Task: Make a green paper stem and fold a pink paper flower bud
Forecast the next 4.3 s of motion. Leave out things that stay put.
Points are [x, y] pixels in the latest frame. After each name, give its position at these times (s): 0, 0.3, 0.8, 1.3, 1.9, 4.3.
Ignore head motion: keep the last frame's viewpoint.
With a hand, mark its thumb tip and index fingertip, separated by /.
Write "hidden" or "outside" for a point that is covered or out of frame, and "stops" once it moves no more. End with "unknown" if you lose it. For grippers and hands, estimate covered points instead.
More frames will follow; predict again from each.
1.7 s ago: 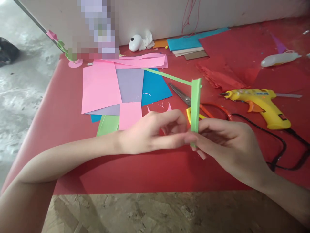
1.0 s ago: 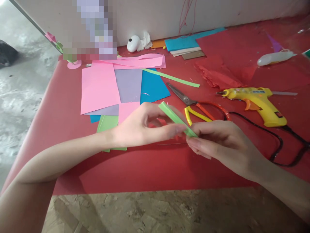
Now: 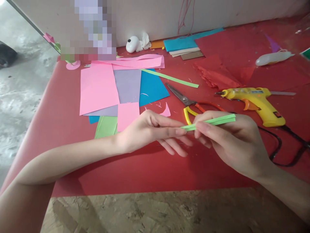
folded green paper strip (stem): [207, 123] [210, 119] [194, 149] [191, 152] [181, 129] [185, 190]
yellow hot glue gun: [254, 100] [254, 100] [254, 100] [254, 100] [254, 100] [267, 90]
left hand: [188, 131]/[199, 136] [186, 126]/[194, 136] [179, 144]/[176, 151] [195, 157]/[183, 166] [186, 119]/[179, 111] [180, 192]/[180, 191]
right hand: [196, 122]/[200, 140] [200, 115]/[203, 132] [177, 141]/[178, 148] [189, 150]/[196, 161] [181, 128]/[180, 129] [264, 106]/[266, 105]

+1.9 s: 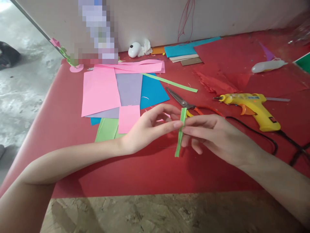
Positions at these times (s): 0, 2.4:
folded green paper strip (stem): [181, 132] [184, 192]
yellow hot glue gun: [249, 104] [262, 96]
left hand: [186, 123]/[179, 115] [179, 194]/[179, 193]
right hand: [180, 131]/[180, 132] [261, 111]/[262, 110]

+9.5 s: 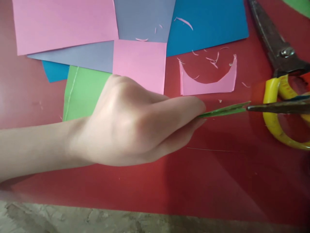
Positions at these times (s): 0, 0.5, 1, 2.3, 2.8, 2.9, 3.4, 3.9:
folded green paper strip (stem): [211, 114] [200, 115] hidden hidden hidden hidden hidden hidden
left hand: [222, 102]/[168, 122] [189, 121]/[179, 123] unknown

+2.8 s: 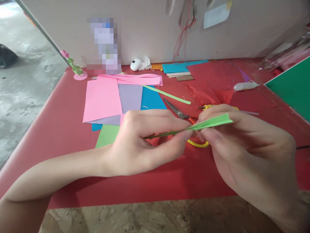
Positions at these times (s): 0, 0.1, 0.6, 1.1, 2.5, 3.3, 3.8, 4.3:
folded green paper strip (stem): [193, 128] [192, 128] [193, 128] [193, 128] [189, 124] [188, 126] [172, 151] [173, 148]
left hand: [193, 132]/[196, 145] [193, 132]/[196, 143] [190, 134]/[194, 139] [193, 134]/[192, 137] [189, 128]/[177, 151] [190, 131]/[190, 142] [191, 129]/[193, 138] [193, 135]/[186, 136]
right hand: [200, 127]/[203, 128] [198, 128]/[201, 127] [198, 129]/[201, 133] [204, 128]/[203, 130] [203, 123]/[196, 124] [210, 129]/[213, 146] [199, 139]/[212, 155] [198, 135]/[204, 151]

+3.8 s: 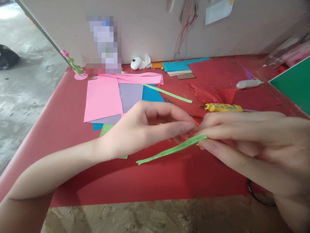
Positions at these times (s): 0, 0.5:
left hand: [192, 127]/[194, 135] [194, 133]/[187, 134]
right hand: [200, 137]/[214, 153] [199, 133]/[206, 149]

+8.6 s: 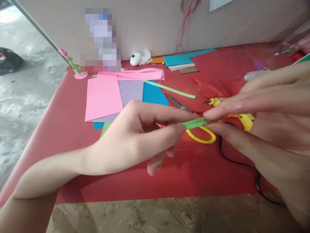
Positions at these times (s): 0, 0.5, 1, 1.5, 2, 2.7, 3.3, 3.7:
folded green paper strip (stem): [191, 124] [196, 126] [197, 126] [191, 123] [188, 123] [193, 107] [194, 113] [197, 117]
left hand: [178, 130]/[213, 131] [183, 134]/[223, 128] [184, 137]/[217, 132] [179, 127]/[207, 125] [177, 126]/[200, 128] [183, 113]/[203, 110] [188, 122]/[198, 117] [188, 124]/[205, 121]

